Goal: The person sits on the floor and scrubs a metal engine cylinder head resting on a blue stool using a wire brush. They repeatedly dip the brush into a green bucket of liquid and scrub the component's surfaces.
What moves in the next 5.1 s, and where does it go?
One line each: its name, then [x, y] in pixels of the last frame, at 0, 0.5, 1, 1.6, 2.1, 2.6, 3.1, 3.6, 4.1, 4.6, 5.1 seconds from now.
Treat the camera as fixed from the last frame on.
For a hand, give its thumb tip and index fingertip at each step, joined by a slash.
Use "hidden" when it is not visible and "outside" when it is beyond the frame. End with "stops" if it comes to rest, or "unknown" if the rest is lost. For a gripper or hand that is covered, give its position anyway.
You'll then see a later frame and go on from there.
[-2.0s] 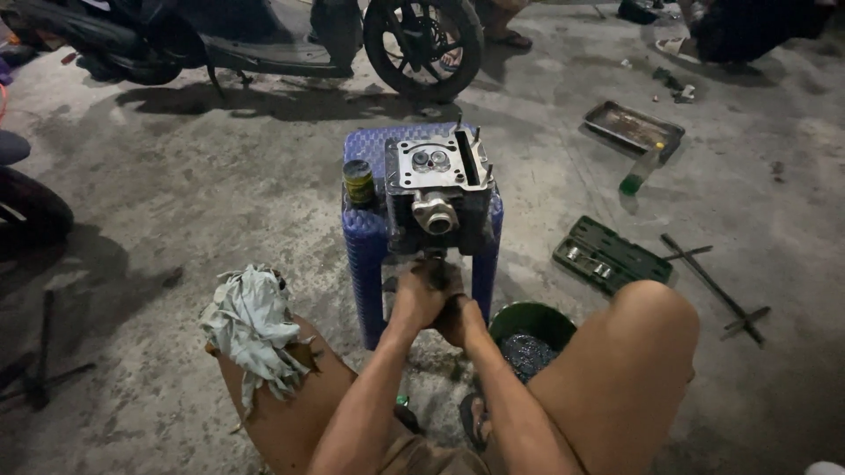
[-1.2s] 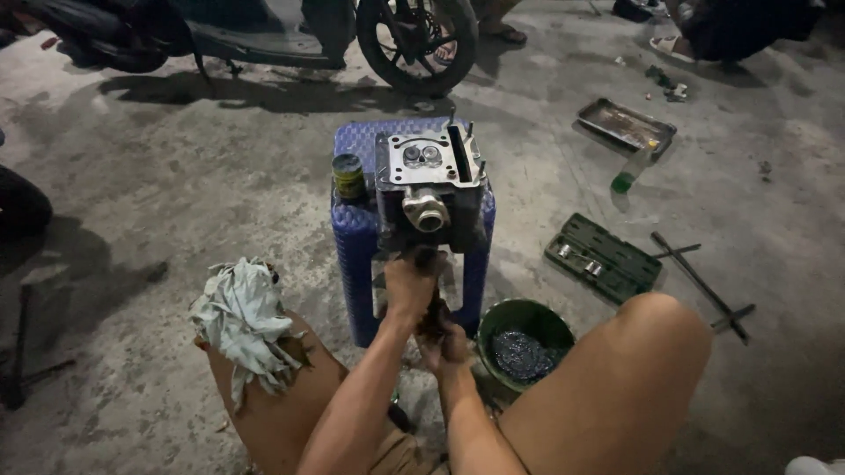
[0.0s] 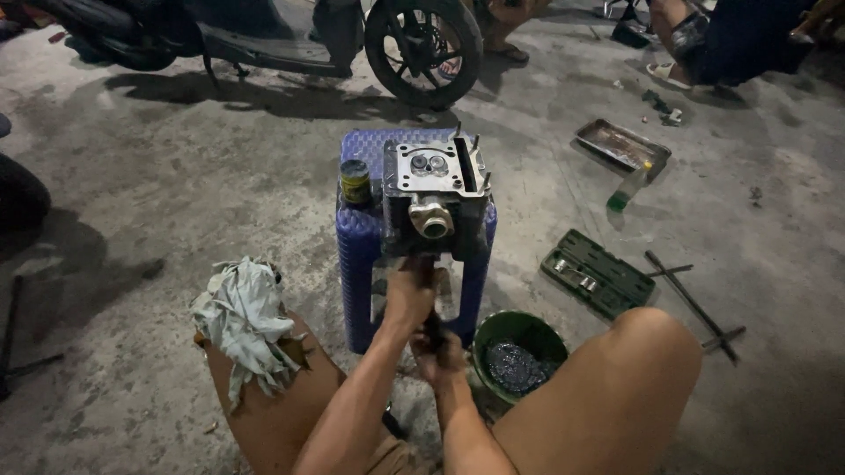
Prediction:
thin dark rod-shaped hand tool: [429, 301] [425, 294] [425, 294] [427, 296] [429, 283] [429, 292] [430, 294] [429, 309] [426, 295] [431, 300] [433, 295]
left hand: [435, 273]/[432, 269] [436, 275]/[430, 274] [430, 271]/[430, 271] [431, 277]/[431, 275] [433, 293]/[436, 280] [434, 311]/[428, 291] [420, 313]/[418, 313] [410, 318]/[425, 321] [404, 321]/[436, 314] [408, 320]/[429, 319] [419, 320]/[426, 315]
right hand: [437, 318]/[436, 321] [437, 316]/[433, 320] [445, 311]/[434, 317] [437, 318]/[426, 326] [477, 307]/[476, 305] [478, 311]/[489, 288] [413, 295]/[429, 294] [512, 306]/[498, 313] [431, 318]/[440, 294] [418, 306]/[428, 302] [418, 304]/[433, 299]

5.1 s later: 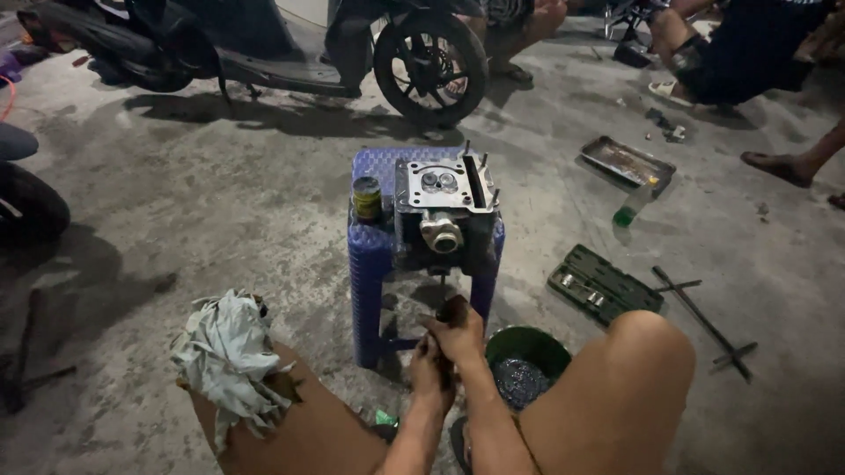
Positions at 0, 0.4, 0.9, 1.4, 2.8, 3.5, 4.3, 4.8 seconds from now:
thin dark rod-shaped hand tool: [442, 314] [441, 315] [442, 318] [443, 325] [433, 331] [436, 325] stops
left hand: [428, 339]/[435, 334] [426, 339]/[429, 330] [431, 347]/[436, 340] [425, 339]/[439, 343] [438, 348]/[437, 339] [441, 350]/[436, 345] [435, 347]/[431, 336] [442, 351]/[432, 331]

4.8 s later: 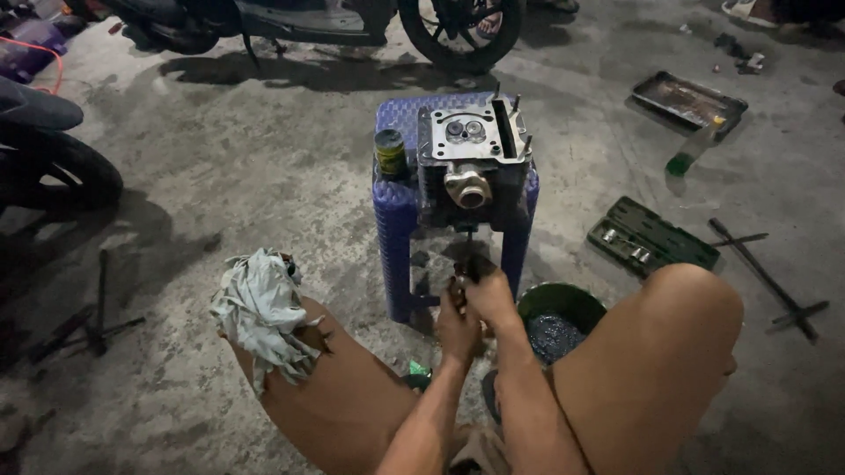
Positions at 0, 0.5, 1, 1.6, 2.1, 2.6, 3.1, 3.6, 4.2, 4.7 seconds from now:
left hand: [469, 303]/[458, 284] [469, 302]/[457, 282] [467, 301]/[464, 289] [467, 298]/[460, 286] [467, 297]/[464, 291] [459, 295]/[451, 278] [461, 267]/[470, 270] [467, 285]/[464, 276] [472, 296]/[462, 280] [475, 296]/[470, 286]
right hand: [456, 277]/[467, 279] [446, 277]/[469, 277] [443, 274]/[466, 266] [447, 270]/[466, 280] [457, 277]/[464, 269] [452, 276]/[462, 271] [467, 274]/[466, 276] [468, 267]/[461, 268] [467, 268]/[468, 259] [453, 268]/[468, 278]

